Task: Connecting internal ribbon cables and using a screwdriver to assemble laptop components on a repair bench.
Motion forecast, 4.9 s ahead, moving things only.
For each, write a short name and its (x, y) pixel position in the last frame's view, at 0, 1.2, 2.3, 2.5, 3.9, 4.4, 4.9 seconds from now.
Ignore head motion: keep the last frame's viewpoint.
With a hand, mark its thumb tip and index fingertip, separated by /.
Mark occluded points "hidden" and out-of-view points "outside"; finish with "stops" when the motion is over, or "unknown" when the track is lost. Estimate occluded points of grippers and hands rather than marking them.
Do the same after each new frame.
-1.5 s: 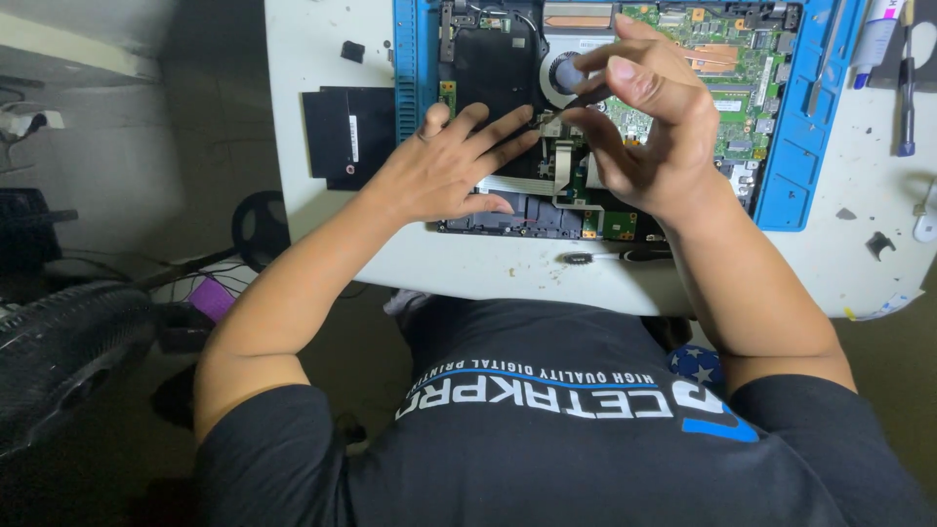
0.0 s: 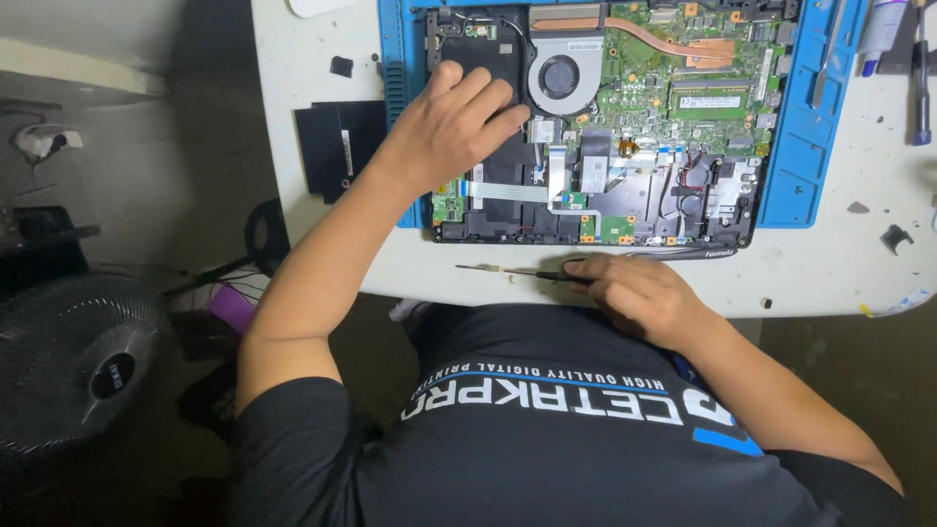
left hand: (490, 92)/(518, 107) (494, 95)/(504, 120) (509, 122)/(493, 141) (519, 120)/(496, 134) (520, 124)/(513, 133) (518, 119)/(520, 133) (512, 124)/(520, 136)
right hand: (589, 294)/(597, 294) (605, 109)/(620, 111) (548, 110)/(535, 103) (549, 106)/(539, 101) (535, 108)/(529, 107) stops

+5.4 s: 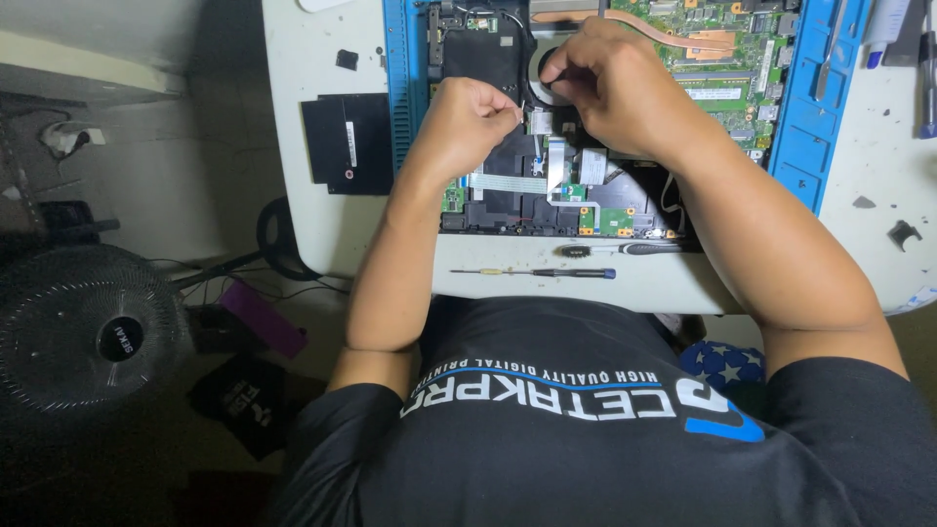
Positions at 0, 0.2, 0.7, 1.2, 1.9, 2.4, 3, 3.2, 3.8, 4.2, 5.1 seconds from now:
left hand: (520, 109)/(523, 121) (518, 111)/(522, 123) (514, 110)/(522, 122) (513, 109)/(520, 121) (521, 109)/(519, 124) (528, 105)/(499, 143) (525, 105)/(528, 112) (518, 98)/(513, 125) (522, 102)/(493, 138) (527, 108)/(526, 132) (522, 113)/(527, 123)
right hand: (568, 85)/(549, 79) (569, 82)/(552, 75) (570, 116)/(522, 111) (559, 94)/(542, 92) (558, 92)/(546, 89) (555, 96)/(543, 96) (554, 108)/(536, 102) (556, 109)/(541, 98) (555, 106)/(541, 100) (554, 107)/(541, 102) (556, 96)/(546, 95)

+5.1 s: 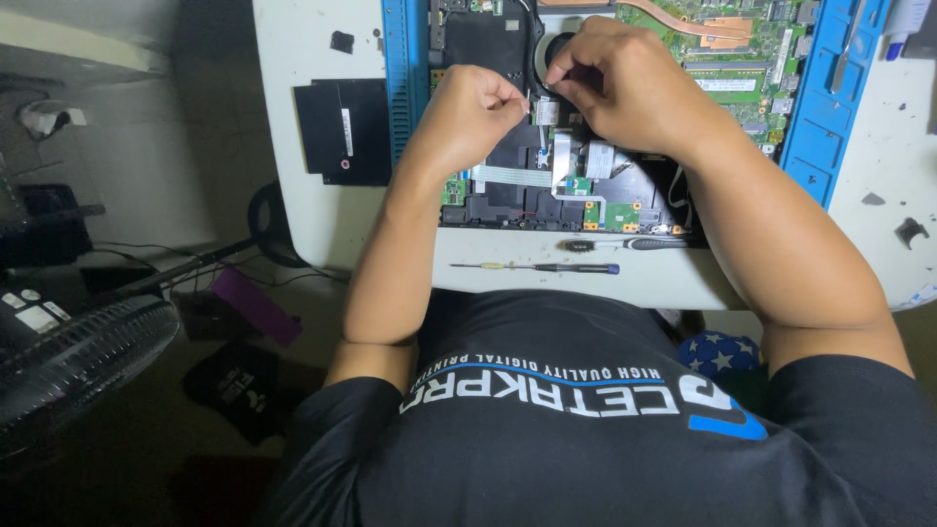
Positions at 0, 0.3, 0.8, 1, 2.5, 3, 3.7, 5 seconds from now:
right hand: (563, 84)/(553, 82) (562, 87)/(552, 83) (540, 102)/(565, 81) (547, 70)/(571, 72) (552, 108)/(553, 89) (560, 97)/(553, 86) (565, 122)/(556, 103) (540, 101)/(550, 107)

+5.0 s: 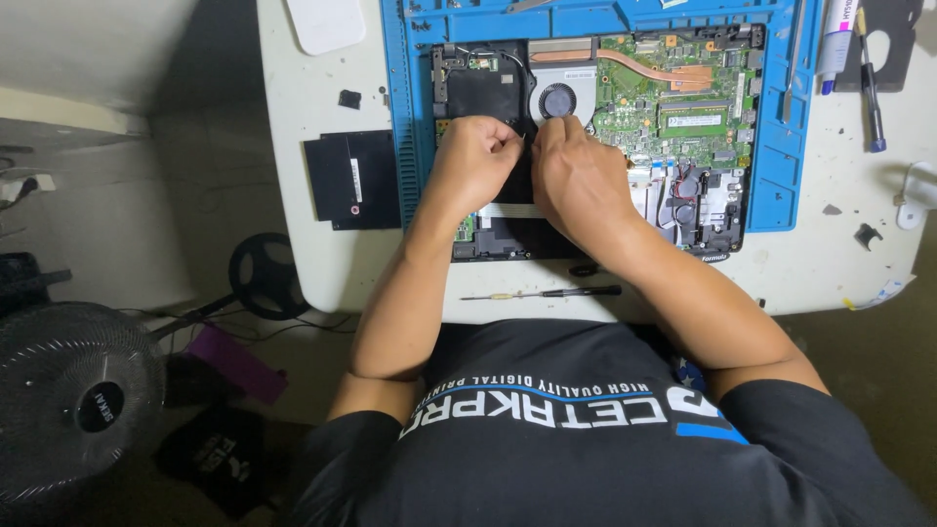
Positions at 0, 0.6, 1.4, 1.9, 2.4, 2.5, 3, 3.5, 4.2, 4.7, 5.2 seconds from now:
left hand: (516, 143)/(520, 146) (528, 134)/(531, 142) (530, 136)/(533, 146) (531, 137)/(529, 155) (526, 134)/(533, 150) (527, 131)/(530, 145) (518, 136)/(507, 140) (523, 133)/(525, 166) (526, 123)/(528, 143) stops
right hand: (541, 145)/(551, 150) (575, 128)/(572, 124) (564, 123)/(571, 124) (559, 142)/(566, 131) (532, 149)/(544, 137) (534, 145)/(543, 137) (546, 136)/(548, 133) (551, 133)/(541, 134) (554, 128)/(550, 126) (547, 131)/(545, 126) (544, 134)/(541, 131)

